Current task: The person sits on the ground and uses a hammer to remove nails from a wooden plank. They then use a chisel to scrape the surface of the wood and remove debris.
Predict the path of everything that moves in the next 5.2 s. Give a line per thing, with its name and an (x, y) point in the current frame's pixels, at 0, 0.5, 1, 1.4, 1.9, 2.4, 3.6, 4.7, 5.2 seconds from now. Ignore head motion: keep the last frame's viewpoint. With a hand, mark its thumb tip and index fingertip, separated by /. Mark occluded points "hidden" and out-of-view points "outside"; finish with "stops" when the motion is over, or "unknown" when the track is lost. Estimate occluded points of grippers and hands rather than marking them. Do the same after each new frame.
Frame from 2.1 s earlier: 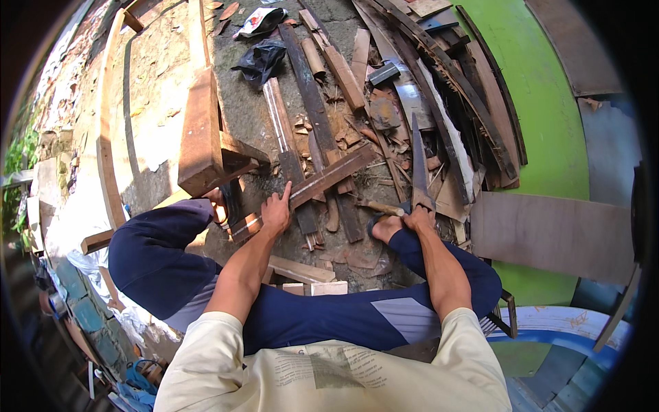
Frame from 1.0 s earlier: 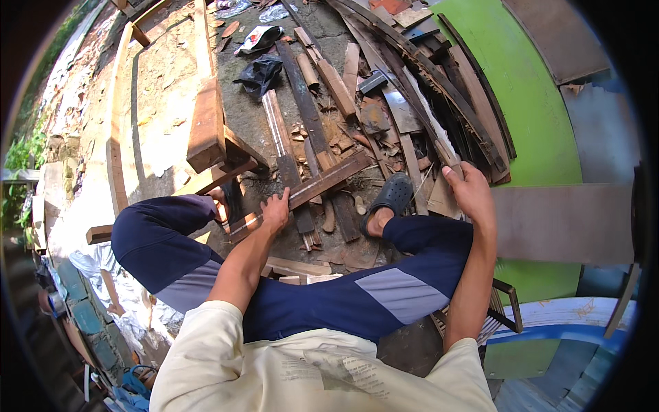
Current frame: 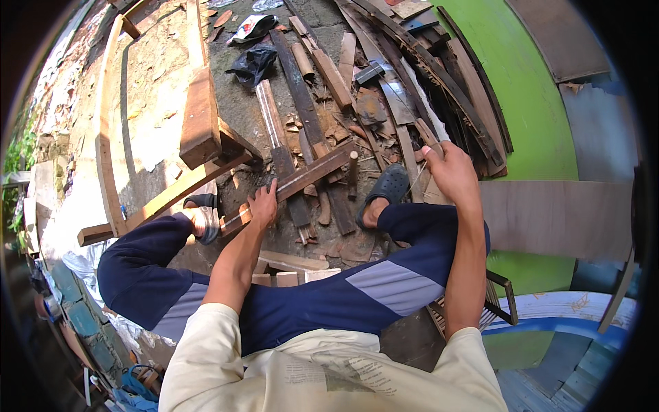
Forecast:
hand saw with wooden handle: (418, 119) (405, 112) (436, 130) (437, 129) (446, 142) (452, 152) (452, 132) (448, 144) (446, 150)
dark brown wooden plank: (293, 184) (300, 176) (306, 170) (314, 162) (324, 165) (320, 161) (310, 174) (299, 173) (299, 173)
machete with curved wooden handle: (316, 180) (316, 180) (316, 180) (316, 180) (316, 180) (316, 180) (316, 180) (309, 183) (334, 222)
left hand: (272, 201)/(275, 180) (303, 193)/(293, 168) (315, 141)/(307, 158) (331, 135)/(331, 157) (338, 133)/(337, 154) (324, 158)/(306, 154) (303, 182)/(315, 161) (321, 210)/(323, 208) (344, 240)/(350, 241)
right hand: (425, 147)/(436, 155) (419, 145)/(429, 158) (450, 162)/(458, 177) (456, 175)/(465, 187) (461, 189)/(468, 199) (464, 197)/(470, 207) (468, 176)/(463, 192) (463, 185)/(461, 203) (460, 192)/(461, 204)

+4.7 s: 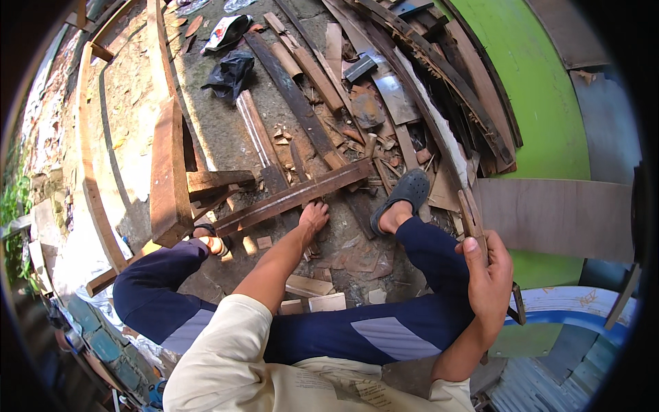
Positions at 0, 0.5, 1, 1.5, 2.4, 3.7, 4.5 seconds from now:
hand saw with wooden handle: (456, 180) (454, 187) (444, 201) (454, 197) (339, 207) (326, 213) (329, 210)
dark brown wooden plank: (293, 197) (293, 197) (297, 197) (296, 194) (304, 192) (316, 183) (312, 187)
machete with curved wooden handle: (307, 196) (336, 235) (328, 235) stops
left hand: (322, 221)/(325, 218) (348, 252)/(354, 251) (295, 212)/(301, 189) (296, 220)/(300, 188) (303, 193)/(296, 187) (312, 181)/(302, 171) (313, 177)/(305, 181)
right hand: (470, 235)/(467, 249) (467, 243)/(467, 250) (462, 263)/(462, 263) (467, 261)/(454, 266) (358, 255)/(363, 267) (337, 257)/(342, 232) (342, 250)/(348, 228)

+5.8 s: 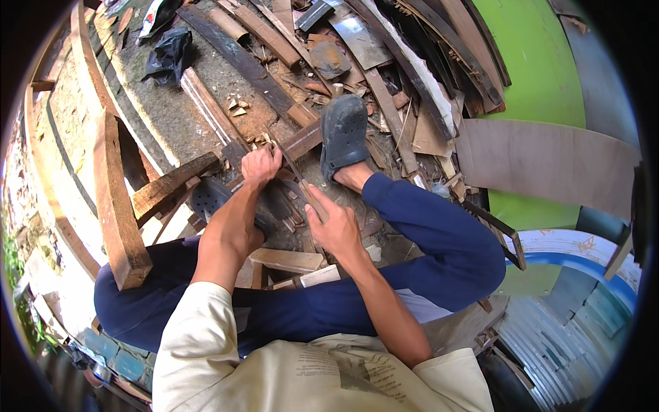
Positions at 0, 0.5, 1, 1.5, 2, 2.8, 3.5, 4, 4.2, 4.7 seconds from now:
hand saw with wooden handle: (295, 172) (297, 175) (311, 197) (309, 188) (312, 206) (314, 206) (294, 166) (295, 170) (312, 193) (308, 189)
right hand: (312, 212)/(315, 192) (319, 223)/(317, 192) (333, 237)/(330, 208) (335, 239)/(332, 209) (338, 248)/(333, 218) (342, 250)/(336, 217) (324, 212)/(319, 185) (324, 223)/(319, 190) (334, 238)/(331, 207) (331, 234)/(328, 203)

